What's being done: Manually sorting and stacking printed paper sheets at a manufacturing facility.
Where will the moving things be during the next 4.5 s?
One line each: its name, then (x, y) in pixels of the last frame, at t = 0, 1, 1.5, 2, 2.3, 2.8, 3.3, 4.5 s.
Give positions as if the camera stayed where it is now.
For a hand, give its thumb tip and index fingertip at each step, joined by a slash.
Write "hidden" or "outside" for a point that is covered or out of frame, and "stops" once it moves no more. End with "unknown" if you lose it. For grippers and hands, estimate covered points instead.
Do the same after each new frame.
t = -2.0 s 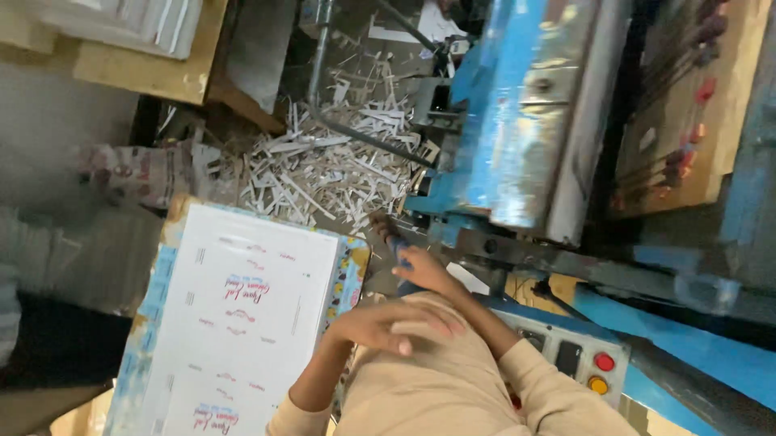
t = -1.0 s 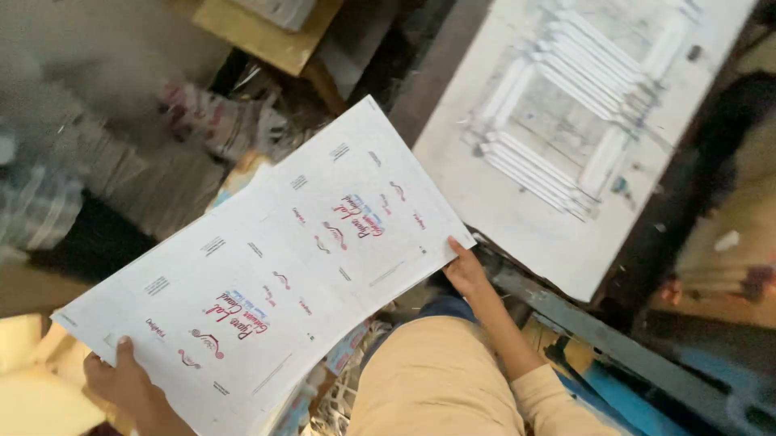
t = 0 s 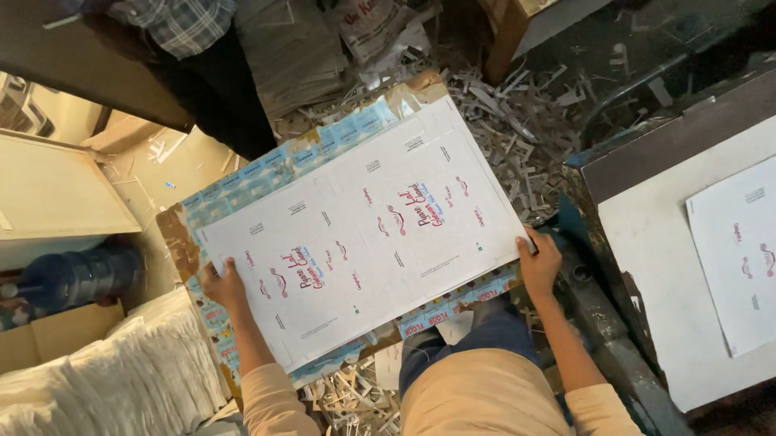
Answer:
white printed paper sheet: (742, 254) (742, 254) (742, 254) (742, 254) (742, 254) outside (370, 268) (350, 227)
left hand: (229, 258)/(216, 261) (243, 259)/(219, 258) (245, 258)/(233, 271) (413, 251)/(409, 237) (717, 313)/(712, 286) (625, 158)/(616, 151) (210, 261)/(203, 256) (267, 208)/(238, 188)
right hand: (519, 239)/(526, 228) (518, 238)/(528, 228) (495, 241)/(519, 217) (527, 281)/(529, 276) (553, 338)/(556, 326) (648, 358)/(620, 340) (528, 266)/(531, 261) (513, 225)/(521, 222)

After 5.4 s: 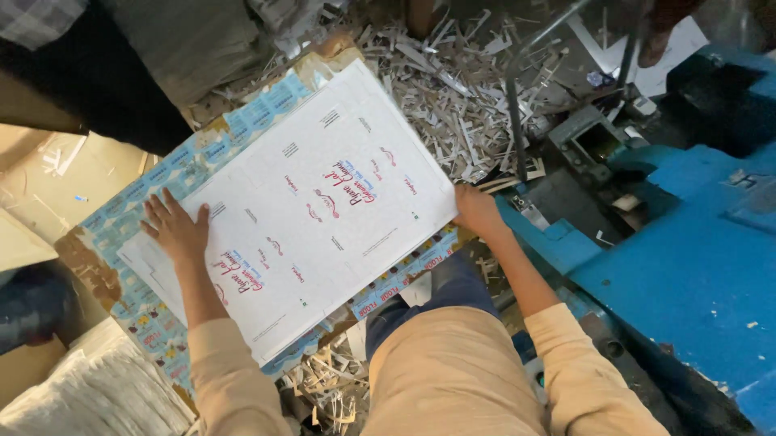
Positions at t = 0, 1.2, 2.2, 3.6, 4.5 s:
white printed paper sheet: (309, 216) (327, 233) hidden hidden hidden
white printed paper sheet: hidden (697, 128) (260, 239) (280, 221) (286, 216)
left hand: (211, 207)/(171, 192) (512, 130)/(494, 126) (103, 272)/(98, 273) (264, 363)/(208, 358) (256, 362)/(211, 364)
right hand: (454, 215)/(461, 196) (574, 296)/(557, 285) (447, 197)/(450, 190) (437, 216)/(449, 188) (444, 214)/(450, 178)

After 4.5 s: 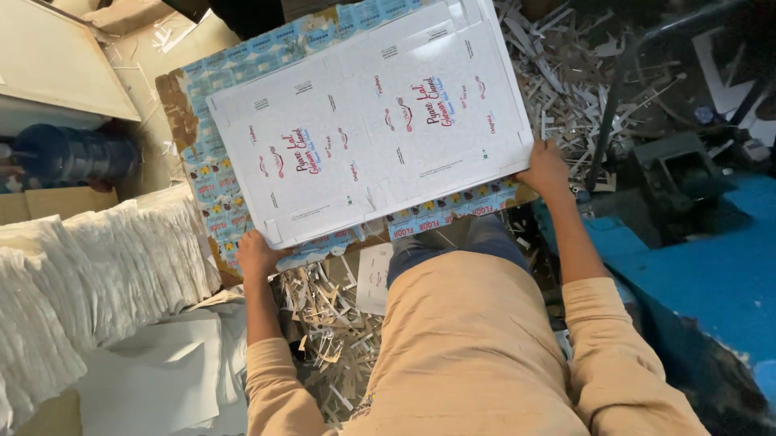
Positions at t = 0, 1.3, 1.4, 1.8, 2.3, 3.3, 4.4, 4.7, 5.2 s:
white printed paper sheet: hidden (758, 235) (758, 235) (758, 235) (758, 235) (758, 235) (758, 235) outside (430, 139)
left hand: (294, 250)/(256, 235) (372, 210)/(360, 201) (371, 211)/(361, 201) (371, 212)/(361, 203) (369, 219)/(361, 205) (362, 222)/(357, 214) (756, 295)/(753, 253) (724, 174)/(715, 159) (272, 72)/(261, 60)
right hand: (517, 176)/(538, 141) (376, 202)/(373, 202) (376, 202)/(374, 201) (379, 209)/(378, 204) (421, 195)/(422, 195) (384, 240)/(384, 219) (556, 266)/(579, 257) (568, 277)/(574, 270) (593, 229)/(584, 223)

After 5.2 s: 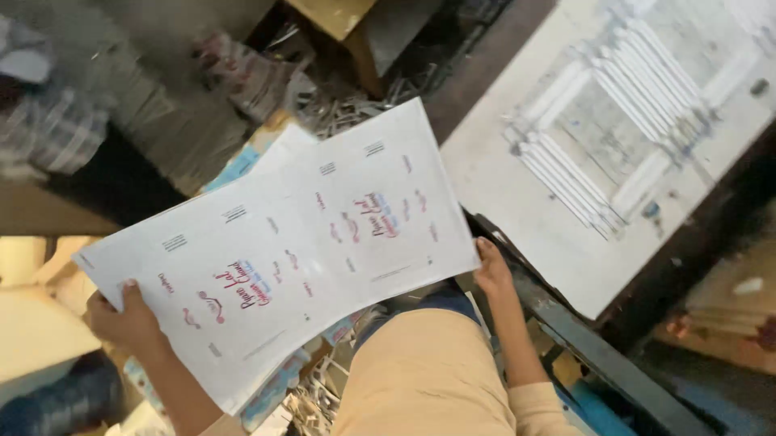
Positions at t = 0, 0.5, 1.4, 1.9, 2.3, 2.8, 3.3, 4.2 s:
white printed paper sheet: (297, 254) (268, 290) (282, 268) (280, 268) (281, 269) (266, 264) (269, 262) (275, 261)
left hand: (134, 283)/(120, 280) (108, 354)/(98, 361) (151, 336)/(137, 339) (154, 330)/(136, 337) (178, 362)/(159, 372) (242, 402)/(216, 405) (247, 411)/(214, 419) (248, 412)/(221, 410)
right hand: (485, 239)/(479, 237) (403, 245)/(410, 235) (382, 214)/(386, 203) (382, 214)/(385, 203) (389, 218)/(389, 202) (398, 227)/(391, 209) (399, 220)/(395, 200) (397, 214)/(397, 202)

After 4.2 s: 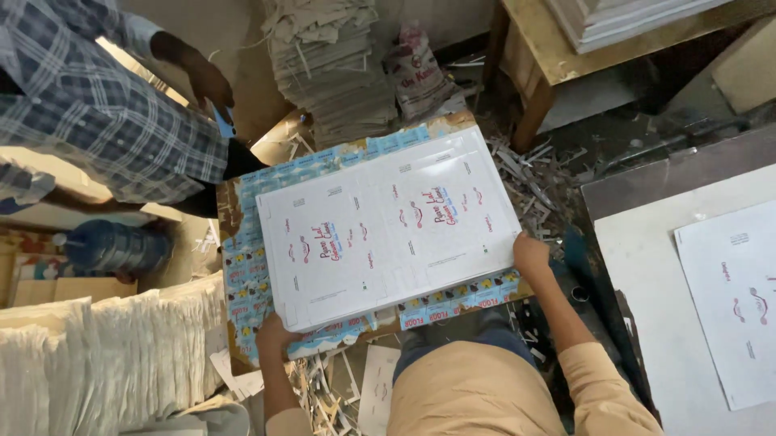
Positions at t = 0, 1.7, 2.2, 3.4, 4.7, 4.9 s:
white printed paper sheet: (740, 303) hidden hidden (759, 249) (391, 224) (391, 225)
left hand: (306, 334)/(285, 318) (357, 325)/(356, 328) (502, 288)/(502, 285) (595, 212)/(587, 215) (268, 225)/(261, 213) (269, 226)/(263, 216)
right hand: (523, 248)/(529, 239) (526, 273)/(539, 260) (546, 288)/(549, 282) (608, 377)/(597, 369) (530, 240)/(537, 236) (531, 238)/(537, 234)

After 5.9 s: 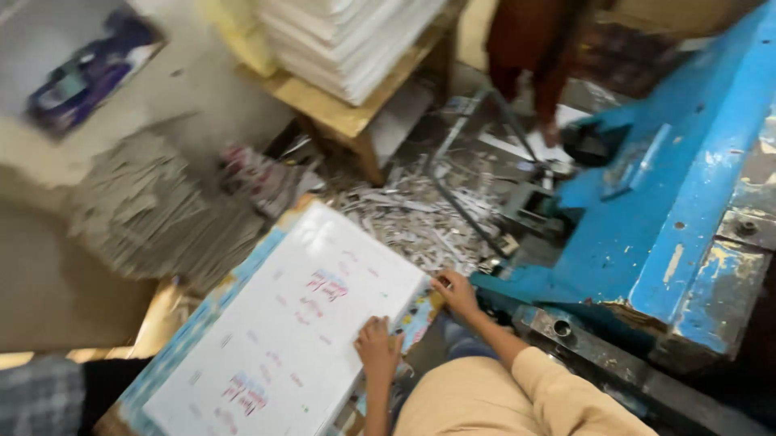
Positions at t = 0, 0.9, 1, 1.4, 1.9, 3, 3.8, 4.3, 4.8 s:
white printed paper sheet: (536, 185) (536, 185) (536, 185) (606, 162) (338, 290) (291, 332) (290, 324) (275, 322) (283, 317)
left hand: (397, 336)/(382, 318) (546, 383)/(582, 366) (602, 358)/(625, 310) (521, 212)/(520, 214) (196, 334)/(195, 332) (177, 430)/outside (208, 417)/outside (358, 355)/(334, 343) (317, 353)/(305, 348)
right hand: (435, 280)/(439, 277) (488, 308)/(493, 306) (496, 313)/(501, 308) (536, 316)/(532, 315) (495, 276)/(489, 272) (417, 270)/(421, 255) (423, 296)/(423, 264) (420, 280)/(414, 262) (425, 287)/(427, 267)

